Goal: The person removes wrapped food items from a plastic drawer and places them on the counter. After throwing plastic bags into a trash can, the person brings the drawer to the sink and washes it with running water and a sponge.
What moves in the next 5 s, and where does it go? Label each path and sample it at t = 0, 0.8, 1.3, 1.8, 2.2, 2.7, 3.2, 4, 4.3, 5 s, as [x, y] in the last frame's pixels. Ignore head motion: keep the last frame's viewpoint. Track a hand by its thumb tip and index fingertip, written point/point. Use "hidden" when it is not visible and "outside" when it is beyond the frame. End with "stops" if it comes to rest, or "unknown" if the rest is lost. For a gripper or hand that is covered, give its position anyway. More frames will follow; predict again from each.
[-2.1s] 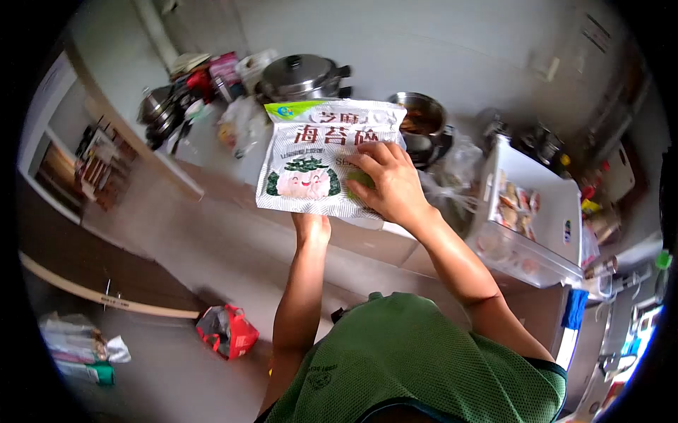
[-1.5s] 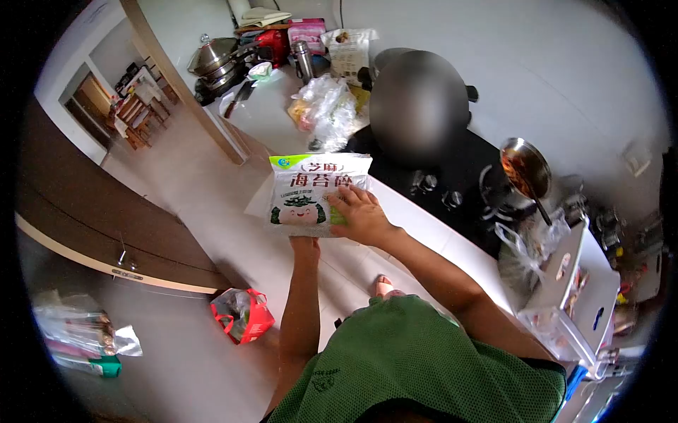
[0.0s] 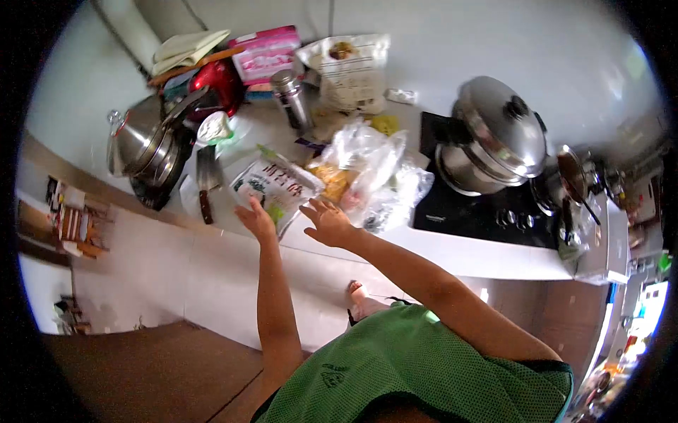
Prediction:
white seaweed snack bag: [275, 188] [579, 315] hidden hidden hidden hidden hidden hidden hidden hidden
orange-topped bun on paper: hidden hidden hidden [607, 226] [601, 227] [612, 229] [621, 223] [576, 230] [573, 229] [545, 229]
bun wrapped in clear plastic: hidden hidden [596, 240] [596, 240] [596, 240] [596, 240] [596, 240] [597, 246] [606, 235] [622, 220]
left hand: [251, 198]/[236, 205] [607, 274]/[605, 275] [619, 235]/[619, 231] [619, 230]/[619, 220] [615, 230]/[611, 220] [616, 233]/[616, 219] [623, 225]/[620, 220] [577, 230]/[570, 226] [575, 229]/[566, 226] [548, 225]/[534, 227]
right hand: [306, 233]/[303, 207] [607, 288]/[609, 283] [630, 265]/[631, 262] [608, 229]/[608, 218] [603, 226]/[602, 218] [614, 232]/[615, 224] [611, 232]/[608, 236] [600, 243]/[599, 236] [612, 236]/[608, 230] [628, 221]/[623, 223]

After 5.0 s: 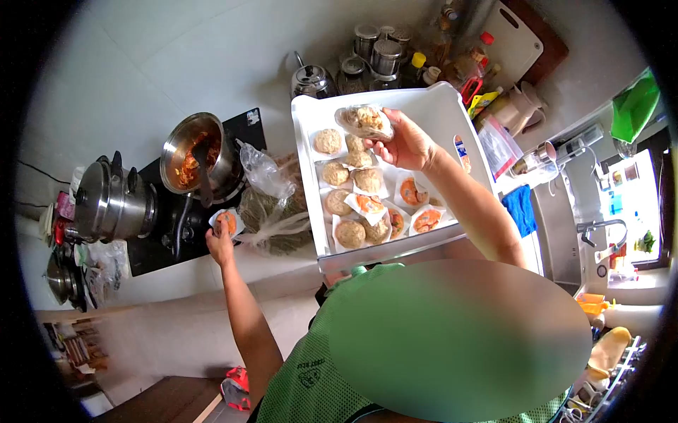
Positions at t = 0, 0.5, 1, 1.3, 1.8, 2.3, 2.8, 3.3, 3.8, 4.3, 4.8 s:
bun wrapped in clear plastic: [364, 121] [351, 114] [363, 116] [368, 125] [372, 130] [386, 120] [384, 112] [339, 134] [204, 242] stops
left hand: [222, 219]/[217, 226] [245, 196]/[242, 186] [347, 125]/[336, 106] [351, 125]/[346, 105] [351, 134]/[348, 110] [343, 120]/[357, 122] [346, 115]/[368, 129] [322, 153]/[323, 146] [206, 254]/[208, 251] [205, 244]/[207, 248] [240, 226]/[246, 221]
right hand: [385, 111]/[366, 126] [370, 109]/[352, 126] [384, 111]/[360, 127] [388, 126]/[375, 128] [389, 126]/[381, 120] [425, 116]/[407, 104] [424, 98]/[402, 101] [375, 108]/[357, 124] [299, 146]/[296, 153] [376, 129]/[375, 132] [386, 144]/[381, 128]

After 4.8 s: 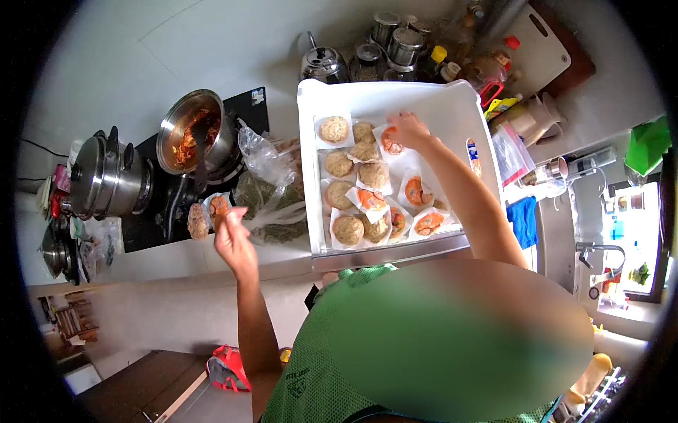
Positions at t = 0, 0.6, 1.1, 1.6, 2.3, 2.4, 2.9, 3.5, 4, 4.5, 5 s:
orange-topped bun on paper: [364, 152] [365, 152] [366, 146] [296, 146] [224, 254] [223, 251] [218, 244] stops
orange-topped bun on paper: [392, 140] [401, 120] [419, 182] [403, 187] [408, 171] [404, 157] [242, 246] [191, 250] [180, 240] stops
orange-topped bun on paper: [417, 191] [417, 191] [417, 191] hidden hidden hidden hidden hidden [194, 256] stops
left hand: [232, 216]/[240, 210] [363, 159]/[369, 146] [370, 154]/[367, 138] [300, 153]/[302, 144] [218, 259]/[221, 254] [219, 256]/[222, 251] [203, 265]/[196, 258] [178, 258]/[190, 246] [181, 252]/[183, 247] [183, 272]/[180, 272] [296, 211]/[293, 194]
right hand: [395, 138]/[392, 121] [406, 112]/[409, 108] [422, 169]/[422, 166] [410, 176]/[411, 176] [411, 156]/[420, 156] [412, 140]/[420, 141] [240, 233]/[249, 228] [191, 248]/[193, 247] [182, 248]/[189, 247] [184, 292]/[186, 283] [373, 147]/[376, 118]

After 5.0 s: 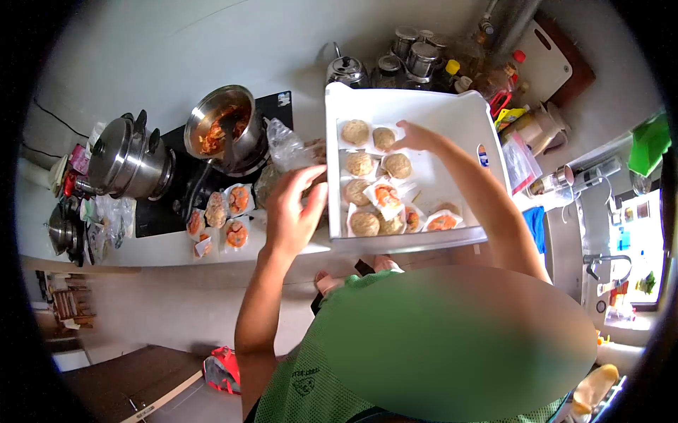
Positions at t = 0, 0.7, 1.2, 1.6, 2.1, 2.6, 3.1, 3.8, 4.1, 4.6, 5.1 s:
round bun on paper: [355, 132] [349, 131] [367, 130] [292, 165] [185, 274] [178, 251] stops
round bun on paper: [383, 137] [384, 141] [412, 129] [377, 111] [206, 276] [174, 233] [173, 225] stops
round bun on paper: [359, 164] [359, 164] [359, 164] [359, 164] [359, 164] [359, 164] [359, 164] [359, 164] [363, 161] [354, 164] [386, 135]
round bun on paper: [396, 166] [396, 166] [396, 166] [396, 166] [396, 166] [396, 166] [396, 166] [396, 166] [401, 167] [400, 166] [302, 166]
left hand: [323, 186]/[321, 171] [363, 139]/[361, 121] [371, 137]/[367, 119] [313, 179]/[292, 144] [191, 278]/[179, 267] [179, 257]/[167, 251] [179, 252]/[162, 247] [322, 164]/[323, 149] [372, 159]/[370, 156] [360, 166]/[359, 163] [387, 150]/[378, 122]
right hand: [390, 150]/[394, 124] [384, 149]/[384, 130] [418, 115]/[406, 120] [388, 90]/[367, 100] [193, 293]/[194, 278] [166, 241]/[165, 227] [170, 235]/[165, 222] [358, 133]/[358, 123] [400, 170]/[400, 149] [402, 172]/[399, 158] [405, 162]/[398, 145]

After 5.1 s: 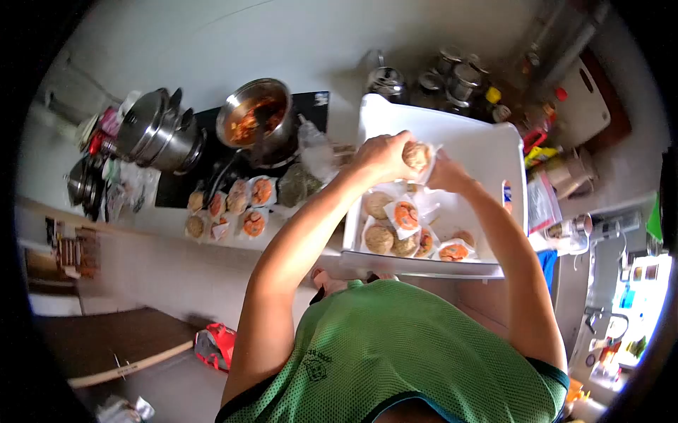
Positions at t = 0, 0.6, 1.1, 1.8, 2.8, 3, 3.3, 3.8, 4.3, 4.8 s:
round bun on paper: [415, 157] [158, 208] [179, 215] stops
round bun on paper: [329, 173] [176, 159] [175, 193] hidden [183, 190] stops
orange-topped bun on paper: [406, 216] hidden hidden hidden [410, 220] [409, 210] [423, 196] [209, 140] [148, 225] [173, 218]
orange-topped bun on paper: [453, 253] hidden hidden hidden [453, 254] [457, 251] [476, 217] [294, 125] [136, 207] [165, 193]
left hand: [413, 173]/[409, 143] [160, 214]/[149, 204] [179, 221]/[169, 212] [153, 167]/[152, 156] [402, 219]/[409, 215] [404, 207]/[408, 206] [415, 186]/[413, 186] [183, 145]/[196, 147] [138, 232]/[145, 231] [162, 226]/[164, 227]
right hand: [431, 184]/[427, 165] [174, 177]/[168, 146] [169, 202]/[170, 193] [149, 163]/[155, 151] [459, 260]/[456, 246] [461, 255]/[458, 241] [479, 221]/[481, 209] [296, 116]/[292, 126] [129, 203]/[139, 199] [165, 199]/[160, 189]

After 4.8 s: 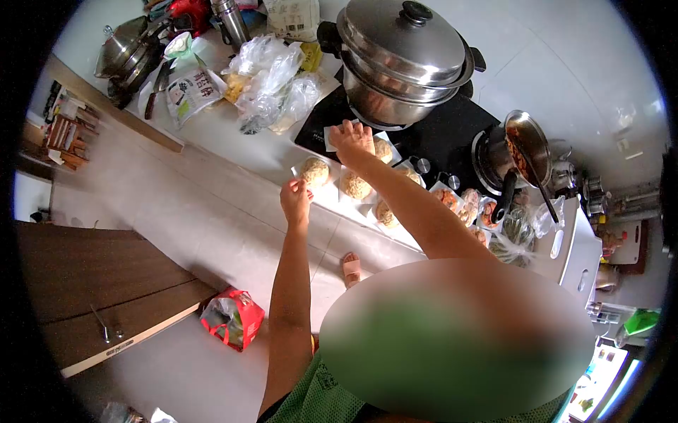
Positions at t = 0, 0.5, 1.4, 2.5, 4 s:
round bun on paper: hidden hidden [540, 256] [609, 240] [283, 151]
round bun on paper: [553, 225] [553, 225] [553, 225] [591, 234] [312, 131]
left hand: [304, 180]/[303, 181] [380, 142]/[377, 131] [541, 265]/[541, 259] [604, 253]/[615, 226] [294, 145]/[276, 132]
right hand: [340, 147]/[334, 128] [429, 196]/[426, 169] [559, 275]/[556, 262] [588, 242]/[584, 224] [323, 148]/[320, 132]

